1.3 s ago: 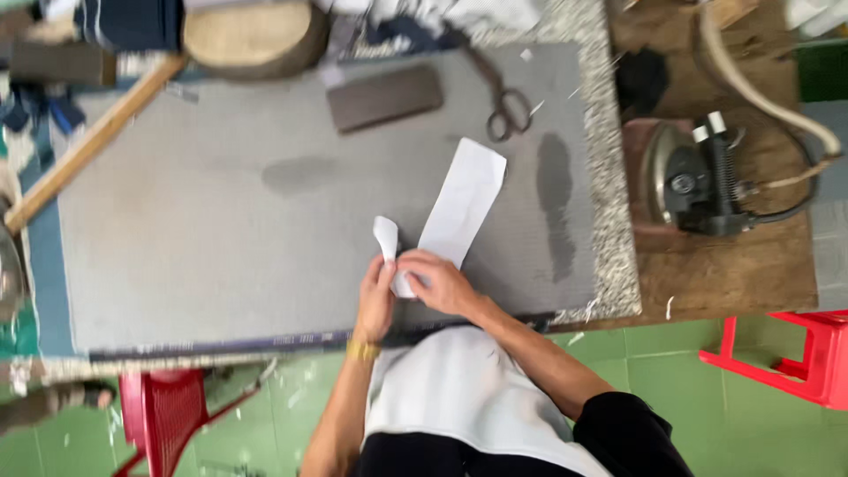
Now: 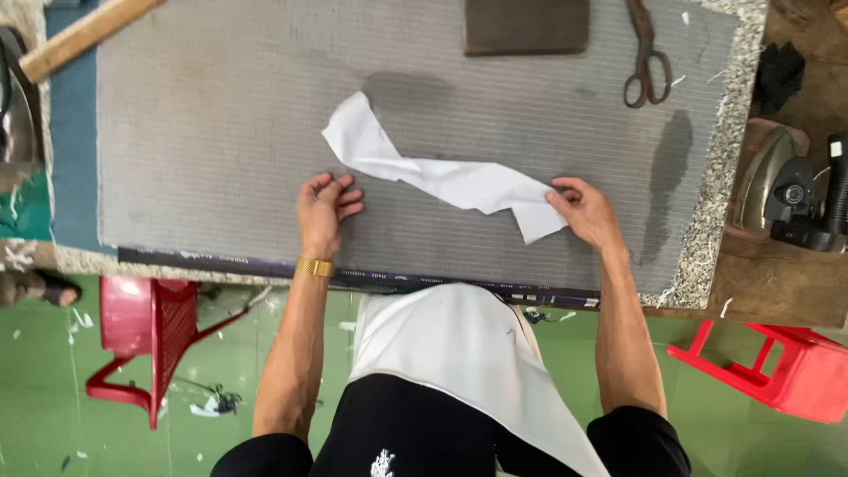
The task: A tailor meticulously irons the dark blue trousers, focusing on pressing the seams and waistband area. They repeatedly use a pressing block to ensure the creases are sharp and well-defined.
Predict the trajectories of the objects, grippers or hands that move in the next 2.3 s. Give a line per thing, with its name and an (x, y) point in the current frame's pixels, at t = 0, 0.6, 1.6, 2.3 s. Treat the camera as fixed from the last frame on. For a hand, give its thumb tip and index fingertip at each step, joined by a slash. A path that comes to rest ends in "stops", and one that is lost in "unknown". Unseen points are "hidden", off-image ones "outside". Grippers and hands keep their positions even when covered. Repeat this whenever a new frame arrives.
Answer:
white fabric strip: (444, 180) (473, 168) (431, 187) (438, 191)
left hand: (338, 182)/(331, 177) (336, 128)/(332, 131) (368, 179)/(339, 145) (407, 203)/(385, 162)
right hand: (548, 196)/(552, 185) (588, 197)/(593, 195) (444, 215)/(461, 178) (542, 210)/(572, 183)

